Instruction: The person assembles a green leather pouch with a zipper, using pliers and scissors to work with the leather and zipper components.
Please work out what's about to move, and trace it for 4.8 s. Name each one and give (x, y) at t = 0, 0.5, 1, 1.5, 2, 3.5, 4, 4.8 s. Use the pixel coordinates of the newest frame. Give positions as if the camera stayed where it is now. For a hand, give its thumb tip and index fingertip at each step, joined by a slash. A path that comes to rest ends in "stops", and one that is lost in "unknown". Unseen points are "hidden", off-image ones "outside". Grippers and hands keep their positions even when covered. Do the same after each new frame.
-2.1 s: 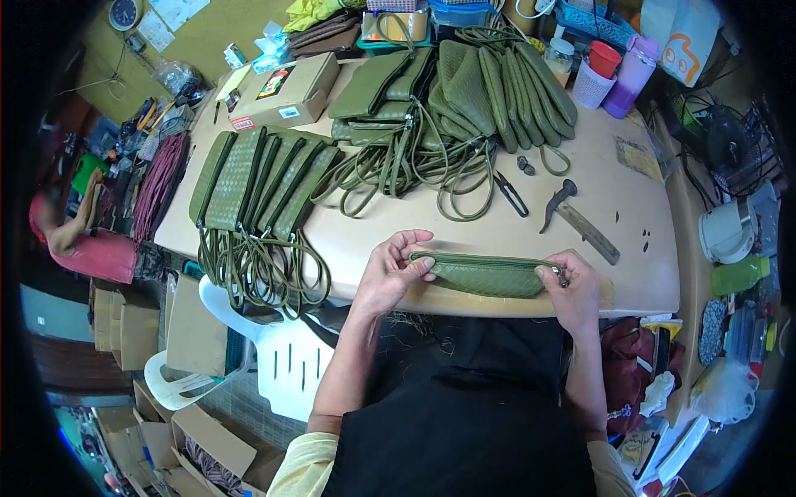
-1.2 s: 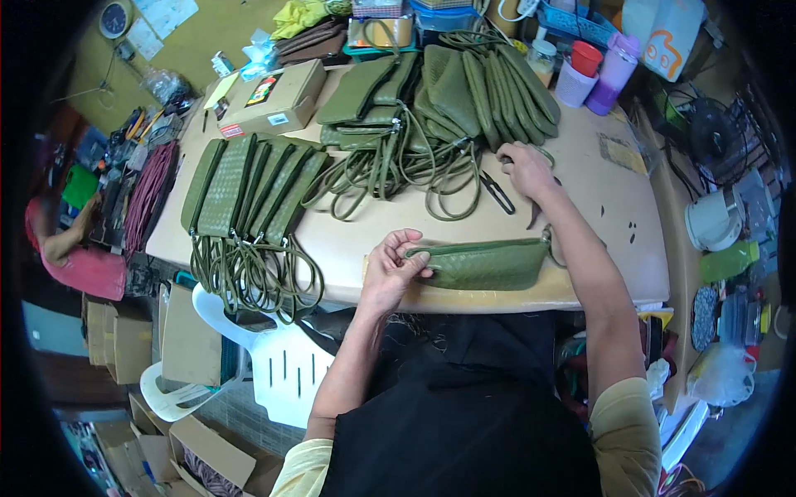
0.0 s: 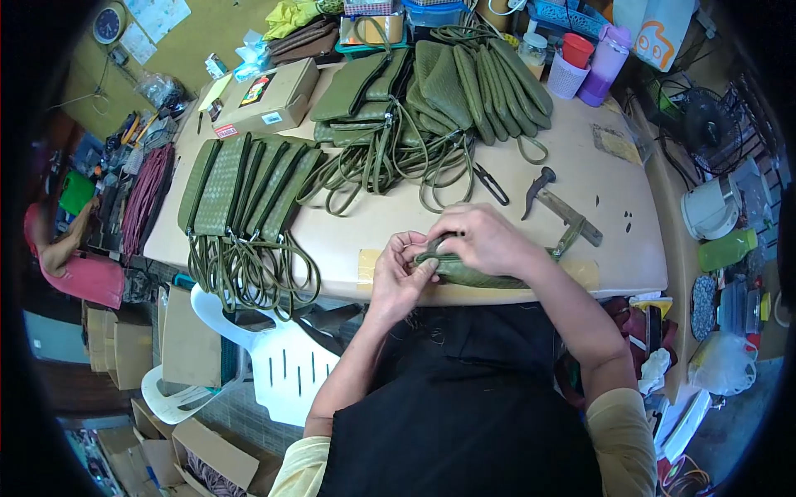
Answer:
green woven zipper pouch: (478, 276) (523, 263) (486, 273) (486, 270) (482, 268) (454, 234) (459, 234) (474, 233)
small gray lump: (434, 246) (428, 260) (481, 232) (513, 214) (492, 209) hidden (537, 233) (510, 245)
left hand: (434, 261)/(423, 239) (435, 259)/(421, 233) (431, 265)/(419, 245) (423, 264)/(412, 247) (421, 269)/(409, 254) (477, 294)/(489, 255) (477, 291)/(486, 252) (480, 247)/(474, 246)
right hand: (444, 248)/(434, 238) (428, 267)/(425, 258) (479, 251)/(479, 242) (518, 224)/(518, 215) (498, 212)/(486, 207) (499, 254)/(512, 258) (529, 243)/(526, 237) (509, 256)/(513, 245)

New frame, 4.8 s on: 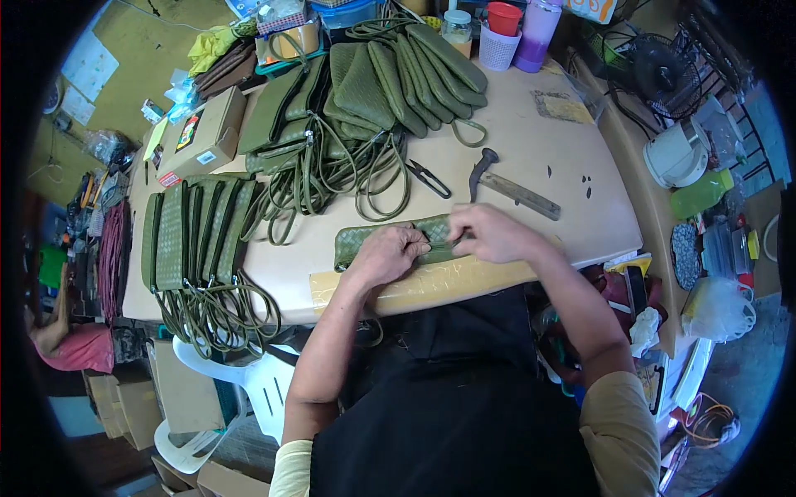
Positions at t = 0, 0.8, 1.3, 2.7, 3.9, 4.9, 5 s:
green woven zipper pouch: (417, 236) (406, 248) (400, 250) (409, 264) (367, 251) (404, 250) (403, 249)
small gray lump: (454, 242) (442, 247) (421, 245) (342, 272) hidden (451, 159) (446, 152)
left hand: (427, 248)/(421, 248) (376, 263)/(365, 256) (378, 268)/(370, 261) (360, 274)/(353, 259) (364, 273)/(356, 262) (367, 301)/(358, 273) (366, 301)/(357, 272)
right hand: (458, 253)/(459, 240) (446, 257)/(449, 244) (430, 255)/(430, 240) (357, 268)/(349, 264) (382, 269)/(379, 258) (460, 168)/(444, 149) (455, 159)/(438, 143)

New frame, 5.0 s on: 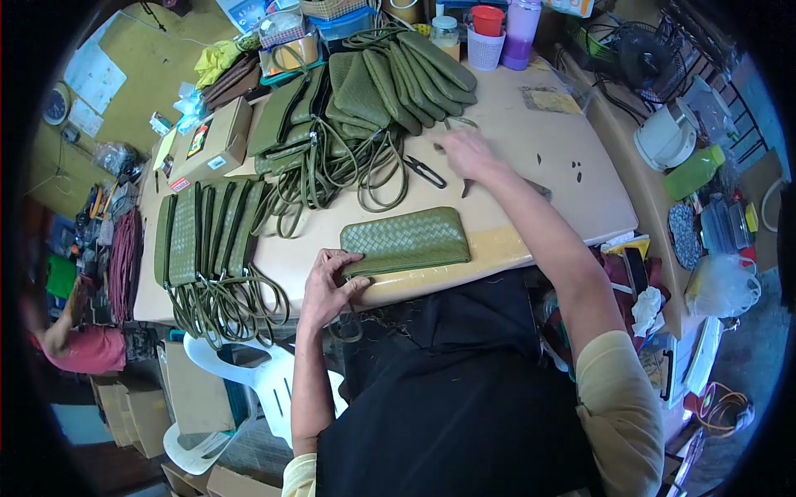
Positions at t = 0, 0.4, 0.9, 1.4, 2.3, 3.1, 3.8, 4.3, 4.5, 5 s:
green woven zipper pouch: (404, 241) (408, 250) (420, 266) (419, 257) (443, 238) (379, 256) (174, 227) stops
green woven zipper pouch: (276, 114) (276, 114) (276, 114) (276, 114) (276, 114) (276, 114) (276, 114) (280, 107) (262, 112) (380, 233)
black thread snips: (425, 171) (425, 171) (425, 171) (425, 171) (425, 171) (425, 171) (425, 171) (422, 184) (458, 199) (483, 223)
left hand: (369, 285)/(360, 259) (343, 251)/(345, 257) (343, 287)/(352, 280) (347, 295)/(347, 298) (371, 300)/(363, 296) (333, 340)/(342, 308) (147, 264)/(152, 289) (276, 145)/(273, 121) (245, 139)/(242, 130) (390, 300)/(381, 255)
right hand: (448, 152)/(432, 139) (453, 258)/(437, 221) (487, 249)/(483, 251) (503, 250)/(505, 260) (474, 163)/(463, 150) (417, 236)/(420, 227) (494, 187)/(490, 180) (435, 189)/(436, 186) (463, 192)/(454, 195) (483, 212)/(478, 207)

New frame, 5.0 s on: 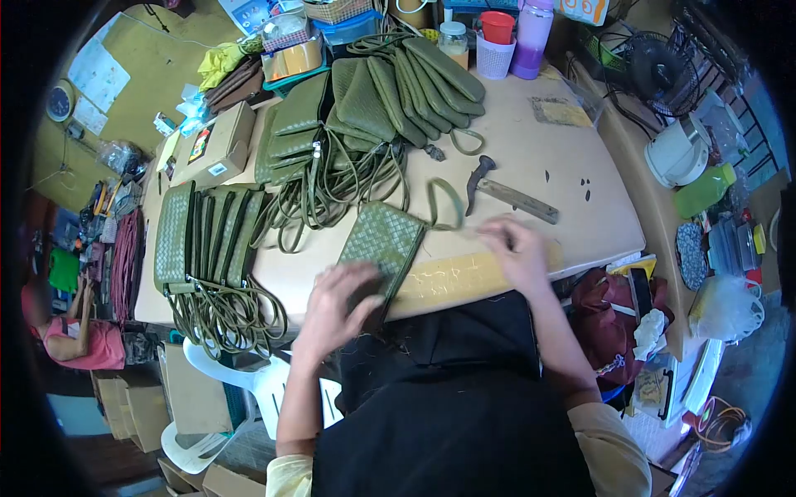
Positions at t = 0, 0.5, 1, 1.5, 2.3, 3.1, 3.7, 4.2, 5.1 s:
green woven zipper pouch: (379, 252) (407, 290) (413, 333) (390, 304) (384, 299) (385, 305) (381, 301) (382, 303) (389, 250)
black thread snips: (487, 245) (513, 273) (539, 302) (512, 304) (468, 307) (434, 283) (439, 296) (456, 264) (430, 277)
left hand: (387, 323)/(380, 276) (429, 307)/(409, 264) (428, 308)/(421, 284) (428, 294)/(412, 239) (400, 267)/(396, 274) (400, 286)/(405, 273) (406, 282)/(403, 281) (411, 277)/(405, 246) (378, 284)/(374, 286)
right hand: (487, 234)/(481, 229) (498, 294)/(499, 267) (520, 316)/(523, 315) (481, 270)/(484, 257) (454, 317)/(461, 300) (435, 284)/(429, 276) (433, 321)/(435, 300) (446, 270)/(455, 256) (420, 289)/(421, 261)

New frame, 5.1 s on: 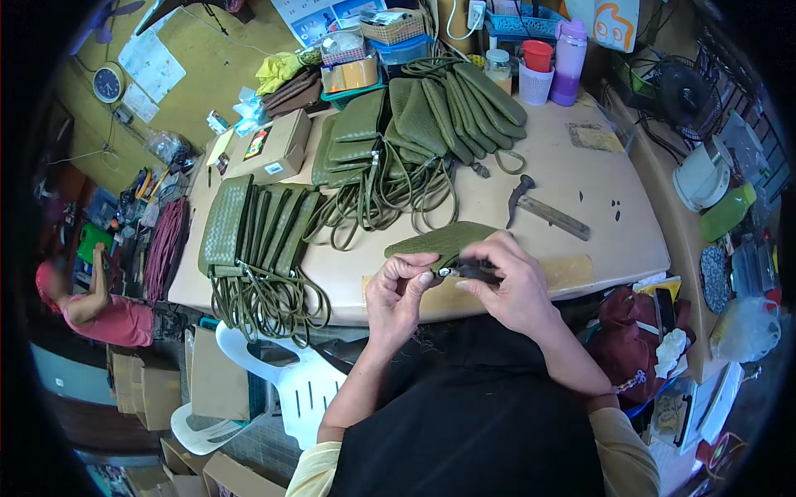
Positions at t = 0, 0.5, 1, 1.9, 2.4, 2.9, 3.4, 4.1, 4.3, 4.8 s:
green woven zipper pouch: (442, 244) (449, 249) (473, 241) (435, 253) (446, 279) (443, 272) (461, 294) (467, 303) (470, 299) (459, 287)
black thread snips: (475, 270) (486, 259) (482, 245) (504, 262) (513, 249) (514, 252) (512, 241) (511, 269) (517, 276) (506, 272)
left hand: (430, 273)/(424, 276) (433, 277)/(427, 278) (421, 267)/(422, 273) (444, 296)/(431, 295) (412, 307)/(407, 286) (467, 290)/(472, 238) (438, 274)/(444, 225) (457, 277)/(460, 237) (461, 278)/(465, 237) (447, 268)/(430, 243)
right hand: (465, 281)/(468, 256) (473, 278)/(485, 243) (471, 274)/(475, 252) (467, 264)/(478, 261) (502, 256)/(512, 244) (521, 260)/(520, 245) (482, 238)/(493, 217) (482, 255)/(490, 271) (486, 269)/(499, 291) (444, 311)/(472, 256)

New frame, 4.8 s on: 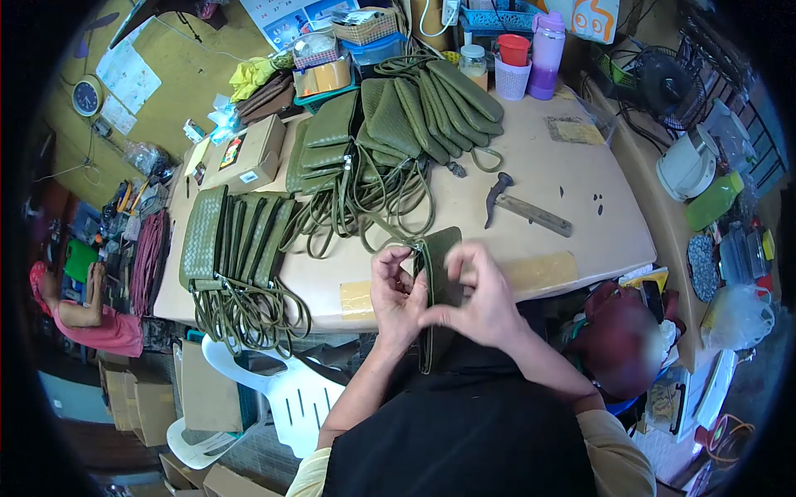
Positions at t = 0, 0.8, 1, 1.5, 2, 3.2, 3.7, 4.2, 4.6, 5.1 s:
green woven zipper pouch: (437, 293) (437, 326) (439, 324) (449, 323) (444, 318) (442, 316) (441, 315) (443, 318) (446, 311) (442, 317)
black thread snips: (484, 276) (471, 269) (470, 264) (473, 257) (464, 270) (470, 253) (468, 248) (454, 269) (461, 255) (462, 279)
left hand: (424, 274)/(404, 250) (421, 285)/(422, 273) (427, 287)/(421, 262) (443, 270)/(446, 267) (432, 268)/(431, 265) (429, 285)/(432, 270) (425, 266)/(423, 269) (425, 264)/(422, 263) (387, 268)/(396, 270) (419, 279)/(415, 277)
right hand: (421, 321)/(448, 262) (447, 284)/(442, 282) (450, 279)/(446, 279) (453, 276)/(450, 275) (467, 281)/(469, 265) (453, 262)/(452, 263) (455, 261)/(467, 245) (449, 282)/(459, 269) (459, 260)/(465, 249) (449, 289)/(457, 269)

